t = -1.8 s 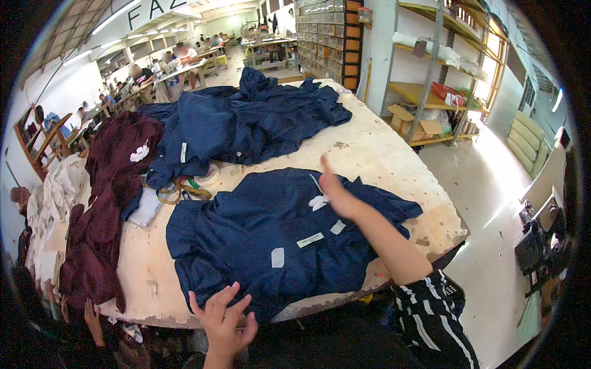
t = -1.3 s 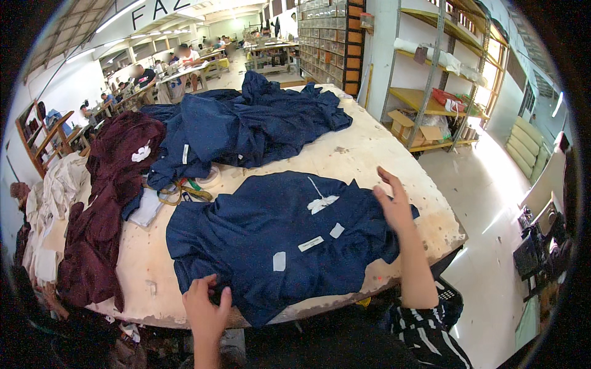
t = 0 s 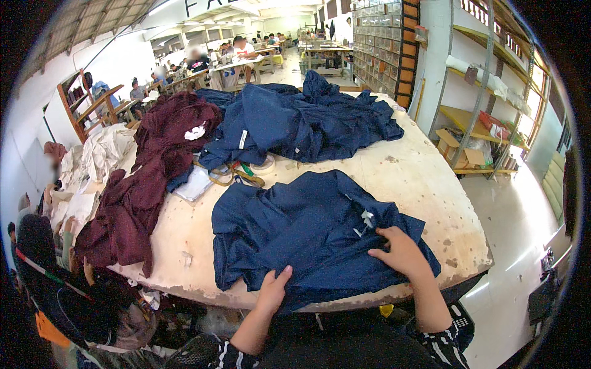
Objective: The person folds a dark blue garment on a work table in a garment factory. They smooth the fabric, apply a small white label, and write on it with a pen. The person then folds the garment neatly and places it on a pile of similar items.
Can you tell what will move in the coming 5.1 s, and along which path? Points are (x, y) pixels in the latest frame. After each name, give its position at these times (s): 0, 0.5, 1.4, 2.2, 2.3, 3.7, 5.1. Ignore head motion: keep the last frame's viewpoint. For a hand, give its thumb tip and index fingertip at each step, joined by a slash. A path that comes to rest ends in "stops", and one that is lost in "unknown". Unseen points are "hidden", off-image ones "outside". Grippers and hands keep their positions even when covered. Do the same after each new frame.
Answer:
dark blue garment with white flower embroidery: (309, 238) (310, 235) (322, 223) (324, 228) (323, 225) (334, 232) (330, 223)
left hand: (287, 267)/(286, 263) (236, 217)/(243, 213) (229, 232)/(238, 226) (240, 231)/(247, 226) (241, 231)/(247, 227) (219, 230)/(227, 225) (318, 271)/(330, 241)
right hand: (372, 252)/(381, 231) (378, 250)/(379, 235) (411, 227)/(413, 221) (379, 182)/(386, 183) (378, 167)/(383, 167) (431, 234)/(435, 235) (361, 212)/(358, 195)

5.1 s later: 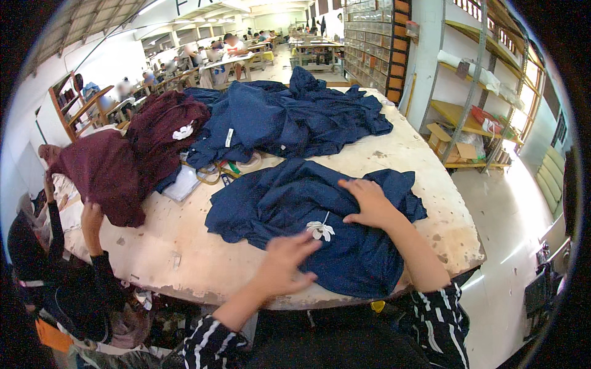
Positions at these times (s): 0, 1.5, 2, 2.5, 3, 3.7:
roll of masking tape: (248, 161) (246, 155) (246, 157) (296, 237) (325, 278) (323, 293)
left hand: (306, 268)/(318, 238) (241, 156)/(243, 153) (247, 161)/(242, 163) (284, 241)/(290, 244) (315, 279)/(330, 284) (314, 296)/(330, 295)
right hand: (350, 208)/(346, 191) (385, 215)/(389, 204) (349, 267)/(343, 229) (362, 222)/(357, 219) (334, 239)/(330, 265) (324, 273)/(330, 279)

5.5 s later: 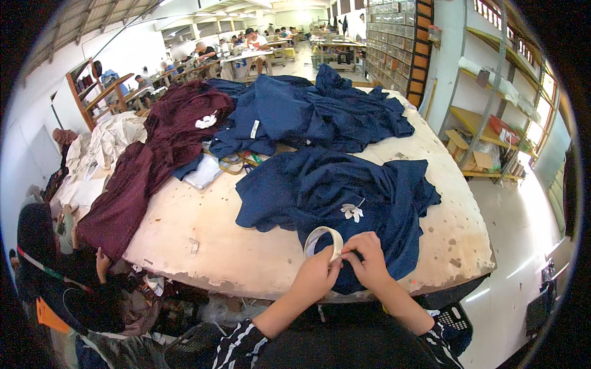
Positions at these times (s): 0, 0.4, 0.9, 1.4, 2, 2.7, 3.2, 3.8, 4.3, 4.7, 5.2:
roll of masking tape: (323, 245) (328, 250) (288, 228) (253, 216) (224, 204) stops
small white tape label: hidden hidden (369, 234) (353, 243) (344, 236) stops
black pen: hidden hidden hidden hidden hidden hidden hidden (357, 216) (394, 208) (380, 224) (375, 231)
left hand: (339, 262)/(338, 254) (341, 268)/(334, 268) (275, 236)/(283, 239) (238, 191)/(235, 182) (346, 283)/(341, 246) (251, 163)/(251, 164) (259, 161)/(258, 162) (326, 218)/(329, 209) (337, 249)/(341, 240) (340, 255)/(344, 232) (343, 256)/(346, 230)
right hand: (343, 257)/(346, 246) (352, 242)/(354, 240) (393, 213)/(397, 212) (356, 233)/(361, 232) (346, 232)/(353, 208) (328, 246)/(332, 209) (334, 242)/(335, 211) (355, 213)/(347, 192) (368, 201)/(372, 200) (355, 220)/(363, 217) (345, 235)/(357, 237)

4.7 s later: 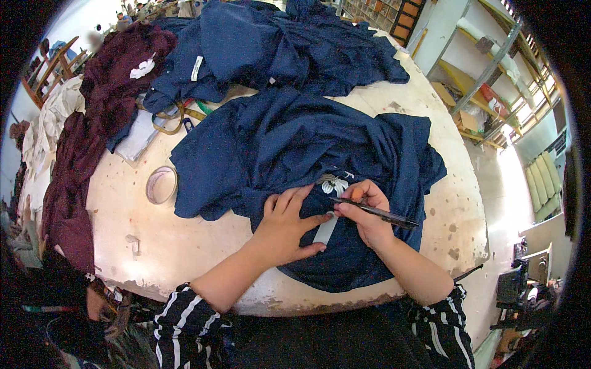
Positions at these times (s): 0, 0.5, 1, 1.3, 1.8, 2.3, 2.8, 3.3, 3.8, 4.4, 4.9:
black pen: (377, 213) (368, 219) (370, 215) (368, 217) (365, 220) (366, 219) (367, 219) (374, 212) stops
right hand: (342, 205)/(353, 199) (326, 222)/(343, 226) (330, 208)/(343, 211) (323, 224)/(342, 227) (324, 225)/(344, 227) (325, 223)/(343, 225) (328, 221)/(345, 223) (334, 214)/(349, 218) (330, 213)/(347, 216) (334, 210)/(349, 213) (335, 207)/(350, 212)

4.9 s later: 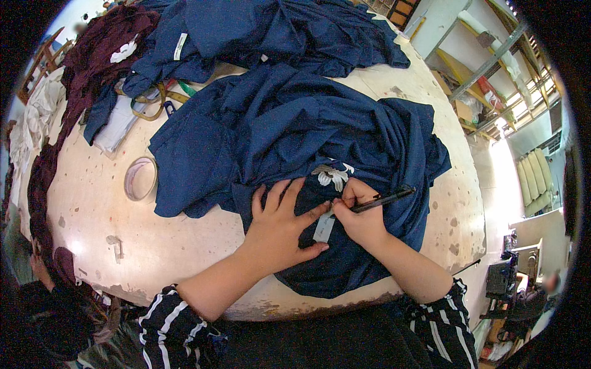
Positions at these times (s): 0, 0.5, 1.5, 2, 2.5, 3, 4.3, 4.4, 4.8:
black pen: (376, 202) (376, 197) (387, 208) (372, 220) (374, 219) (378, 217) (314, 208) (201, 127) (142, 125)
left hand: (323, 246)/(326, 206) (321, 246)/(326, 207) (322, 247)/(327, 206) (320, 246)/(326, 206) (321, 246)/(326, 206) (321, 247)/(326, 206) (274, 207)/(276, 199) (177, 160)/(176, 155) (148, 138)/(136, 136)
right hand: (334, 200)/(351, 206) (335, 197)/(351, 202) (335, 201)/(356, 206) (326, 225)/(346, 226) (330, 222)/(347, 220) (333, 216)/(351, 220) (370, 199)/(345, 217) (413, 154)/(372, 161) (368, 181)/(364, 172)

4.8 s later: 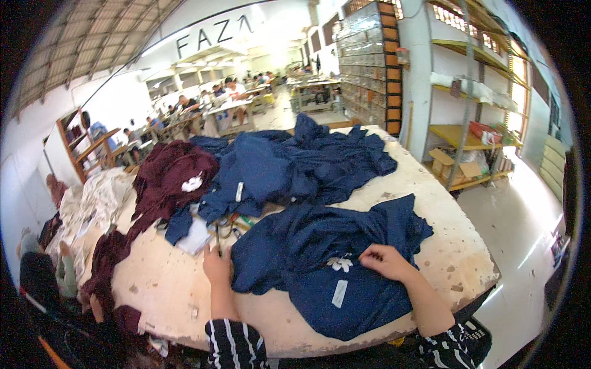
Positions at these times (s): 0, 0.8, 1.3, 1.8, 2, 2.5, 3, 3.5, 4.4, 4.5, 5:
dark blue garment with white flower embroidery: (332, 258) (343, 273) (330, 278) (332, 299) (377, 314) hidden hidden hidden hidden hidden hidden
dark blue garment with white tag: (272, 169) (272, 169) (272, 169) (272, 169) (272, 169) (272, 169) (272, 169) (281, 165) (277, 176) (277, 176) (286, 179)
left hand: (224, 248)/(215, 246) (305, 279)/(300, 260) (306, 282)/(290, 259) (323, 296)/(323, 279) (309, 307)/(314, 290) (291, 282)/(288, 266) (257, 264)/(249, 246) (263, 254)/(251, 239) (277, 262)/(271, 243) (276, 262)/(269, 243) (320, 232)/(321, 205)
right hand: (364, 261)/(364, 257) (340, 220)/(351, 195) (344, 291)/(342, 240) (328, 308)/(329, 275) (395, 331)/(391, 307) (474, 305)/(484, 279) (319, 213)/(321, 194) (358, 137)/(357, 137) (284, 212)/(282, 202) (279, 203)/(272, 193) (301, 216)/(297, 209)

